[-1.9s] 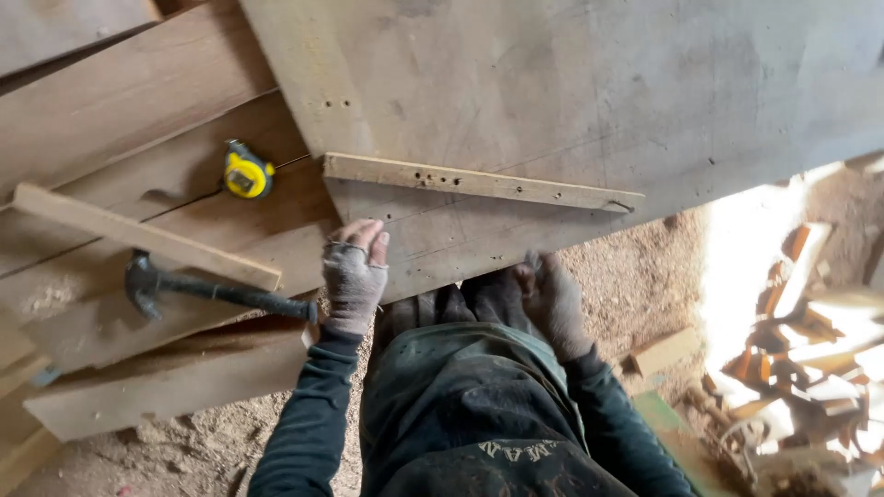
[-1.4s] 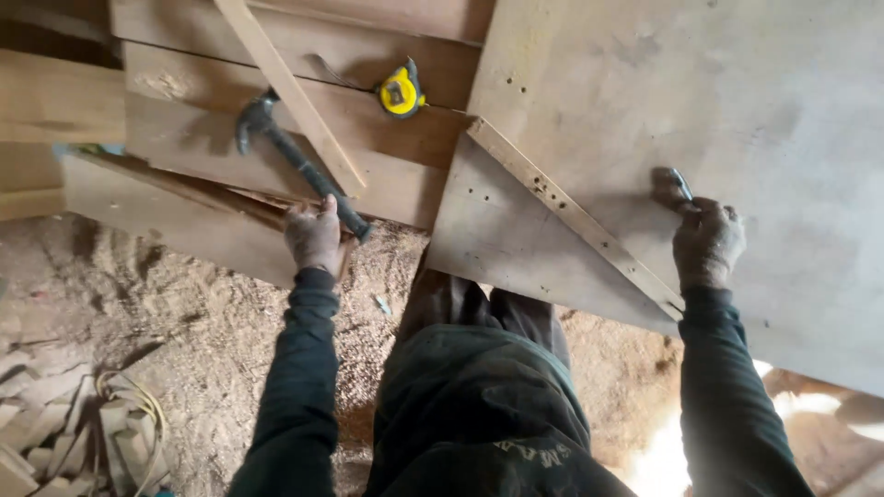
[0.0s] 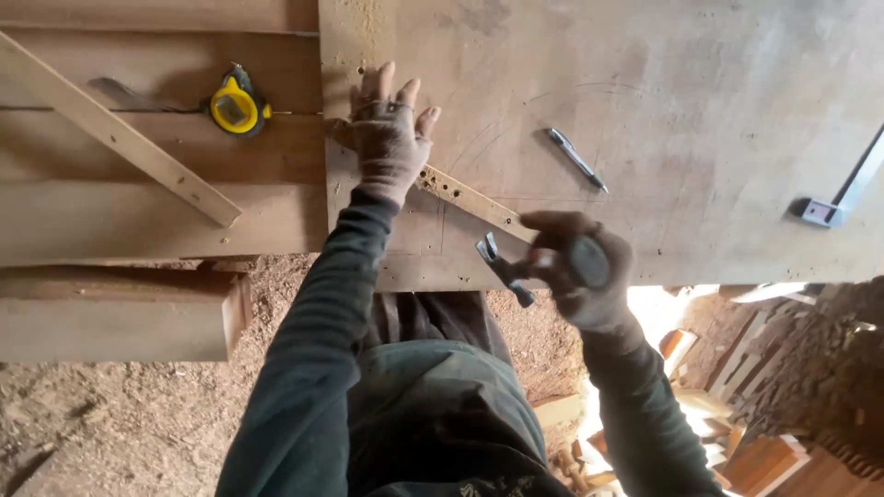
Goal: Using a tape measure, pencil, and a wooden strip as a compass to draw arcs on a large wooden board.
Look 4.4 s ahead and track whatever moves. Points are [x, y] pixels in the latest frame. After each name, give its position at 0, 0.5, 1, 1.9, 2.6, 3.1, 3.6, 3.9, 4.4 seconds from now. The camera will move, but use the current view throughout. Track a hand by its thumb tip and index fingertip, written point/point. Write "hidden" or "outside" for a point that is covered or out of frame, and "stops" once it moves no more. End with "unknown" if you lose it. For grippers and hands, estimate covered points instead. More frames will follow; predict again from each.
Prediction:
claw hammer: [536, 266] [368, 153] [566, 175] [562, 157] [658, 302] [716, 389] [708, 228] [700, 199] [705, 193]
left hand: [432, 107]/[413, 83] [426, 105]/[406, 72] [425, 99]/[412, 76] [424, 92]/[410, 72] [430, 100]/[417, 80] [532, 243]/[535, 256] [488, 283]/[482, 284] [399, 358]/[398, 367] [392, 409]/[370, 396]
right hand: [569, 296]/[536, 232] [323, 171]/[325, 142] [460, 357]/[436, 304] [509, 315]/[465, 284] unknown

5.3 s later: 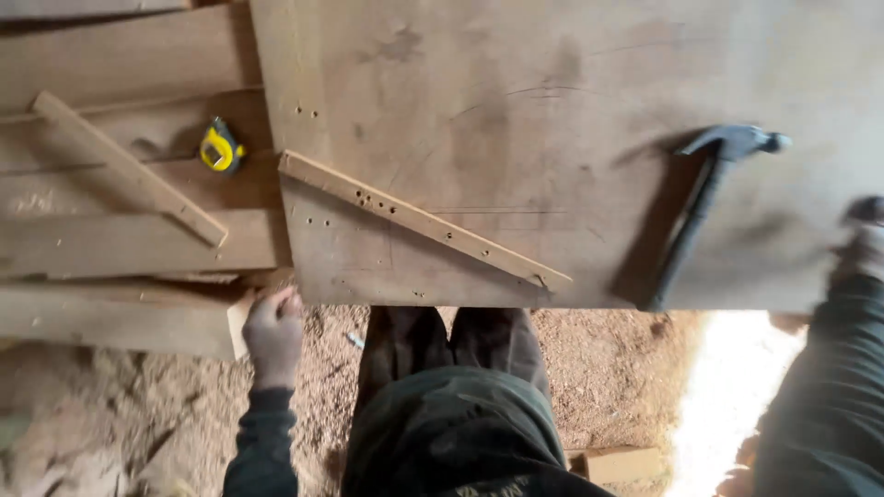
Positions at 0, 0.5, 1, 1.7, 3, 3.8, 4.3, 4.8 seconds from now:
pen: hidden hidden hidden [356, 280] [396, 223] [375, 246] [371, 239] [376, 239]
metal try square: [867, 211] [776, 341] [721, 418] [293, 176] [364, 141] stops
steel nail: hidden hidden [332, 105] [360, 132] stops
left hand: [294, 296]/[290, 288] [266, 244]/[263, 239] [318, 117]/[317, 126] [319, 227]/[296, 241] [334, 229]/[359, 203] [336, 220]/[359, 201] stops

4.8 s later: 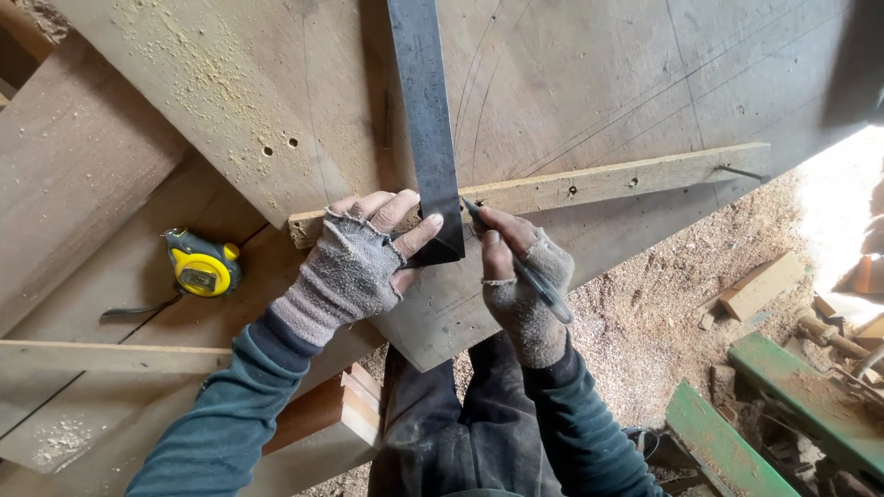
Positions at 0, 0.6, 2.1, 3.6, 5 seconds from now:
pen: [517, 260] [523, 284] [537, 314] [728, 320] [661, 192]
metal try square: [428, 135] [430, 144] [430, 144] [219, 371] [253, 338]
yellow tape measure: [202, 268] [202, 268] [202, 268] [202, 268] [296, 288]
left hand: [417, 258]/[444, 220] [422, 259]/[442, 220] [419, 265]/[438, 221] [284, 345]/[246, 341] [343, 251]/[327, 265]
right hand: [494, 231]/[480, 210] [499, 251]/[483, 236] [500, 281]/[490, 264] [695, 299]/[695, 283] [587, 213]/[585, 209]

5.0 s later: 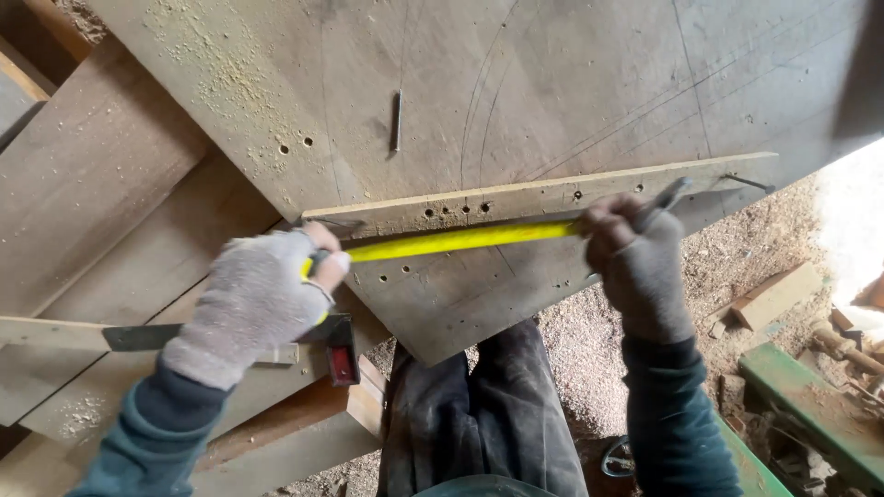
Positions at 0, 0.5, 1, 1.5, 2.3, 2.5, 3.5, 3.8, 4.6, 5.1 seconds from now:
pen: [660, 204] [613, 233] [559, 241] [564, 241] [563, 242] [561, 242] [569, 214] [576, 200] [566, 205] [564, 208]
yellow tape measure: [307, 283] [295, 272] [293, 271] [289, 275] [286, 277] [286, 278] [286, 283] [286, 282] [291, 287] [292, 287]
left hand: [352, 250]/[336, 262] [342, 219]/[299, 245] [341, 212]/[296, 232] [345, 211]/[295, 230] [339, 210]/[297, 237] [339, 210]/[296, 239] [337, 211]/[299, 239] [335, 207]/[297, 237] [333, 219]/[289, 255] [332, 219]/[287, 253]
right hand: [588, 221]/[586, 218] [602, 201]/[605, 193] [565, 210]/[553, 197] [561, 208]/[555, 198] [560, 205]/[554, 196] [561, 205]/[554, 195] [499, 186]/[500, 177] [496, 186]/[491, 188] [498, 197]/[491, 200] [499, 196]/[492, 198]

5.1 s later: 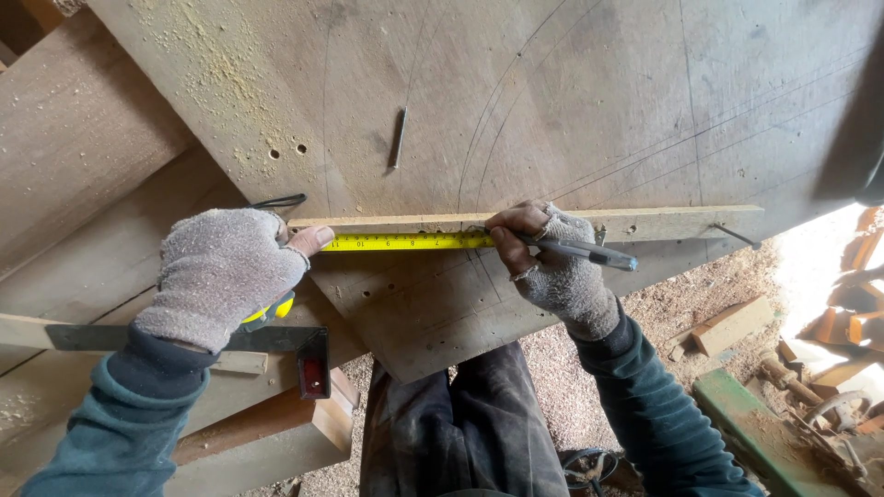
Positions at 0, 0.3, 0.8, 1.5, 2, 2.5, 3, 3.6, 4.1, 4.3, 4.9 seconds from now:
pen: [564, 247] [561, 248] [588, 270] [552, 276] [552, 278] [504, 463] [409, 356] [412, 379] [431, 393] [494, 319] [507, 281]
metal try square: [242, 340] [242, 340] [242, 340] [242, 340] [242, 340] [242, 340] [242, 340] [219, 334] [266, 327] [416, 184] [453, 155]
yellow tape measure: [271, 298] [270, 297] [269, 301] [265, 299] [266, 301] [191, 462] [180, 382] [155, 392] stops
left hand: [321, 230]/[268, 260] [322, 228]/[268, 260] [323, 228]/[269, 264] [329, 223]/[279, 239] [332, 231]/[279, 257] [162, 410]/[198, 411] [101, 368]/[118, 381] [344, 370]/[288, 357] [383, 420]/[353, 404] [405, 336]/[420, 300] [426, 285]/[451, 249]
right hand: [499, 228]/[491, 228] [498, 228]/[491, 228] [527, 228]/[519, 215] [534, 251]/[521, 236] [538, 256]/[524, 240] [492, 466]/[481, 389] [409, 318]/[407, 308] [398, 378]/[403, 369] [406, 401]/[413, 398] [440, 317]/[432, 311] [456, 281]/[452, 261]

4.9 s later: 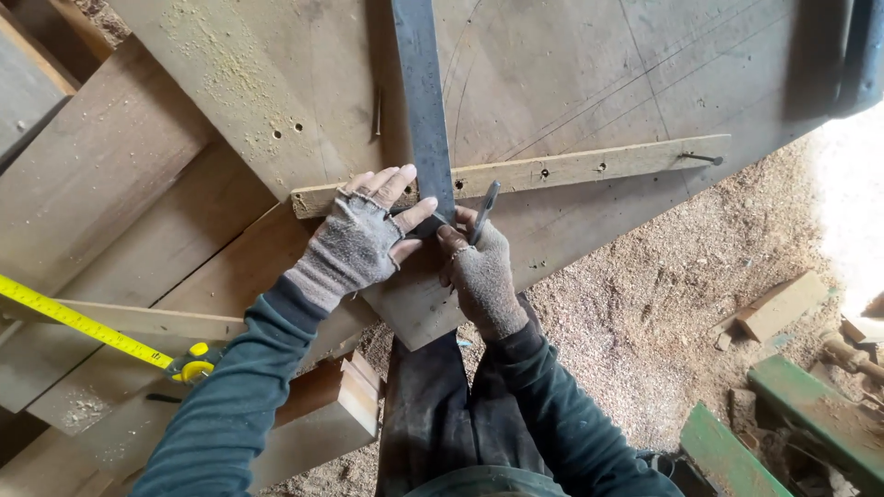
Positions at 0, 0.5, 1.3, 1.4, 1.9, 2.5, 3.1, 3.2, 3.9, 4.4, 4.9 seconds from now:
claw hammer: [862, 48] [862, 48] [862, 48] [862, 48] [862, 48] [862, 48] [862, 48] [862, 48] [862, 48] outside outside
pen: [482, 217] [491, 223] [480, 236] [482, 235] [486, 230] [360, 223] [270, 217] [249, 201] [238, 204] stops
metal try square: [425, 117] [423, 121] [425, 118] [425, 118] [425, 118] [392, 128] [107, 253] [97, 260] [127, 228] stops
steel nail: [378, 112] [378, 112] [378, 112] [378, 112] [378, 112] [378, 112] [378, 112] [378, 112] [378, 112] [405, 125] hidden
left hand: [420, 243]/[436, 203] [423, 242]/[438, 203] [423, 240]/[434, 201] [421, 239]/[434, 201] [422, 239]/[435, 200] [414, 243]/[411, 211] [238, 275]/[200, 262] [232, 267]/[201, 256] [348, 144]/[344, 137] [393, 142]/[400, 149] [400, 234]/[390, 218]
right hand: [441, 228]/[437, 213] [458, 233]/[447, 217] [464, 211]/[458, 184] [465, 212]/[456, 188] [467, 205]/[457, 187] [475, 280]/[474, 275] [309, 275]/[285, 224] [282, 261]/[261, 224] [562, 165]/[550, 142] outside outside

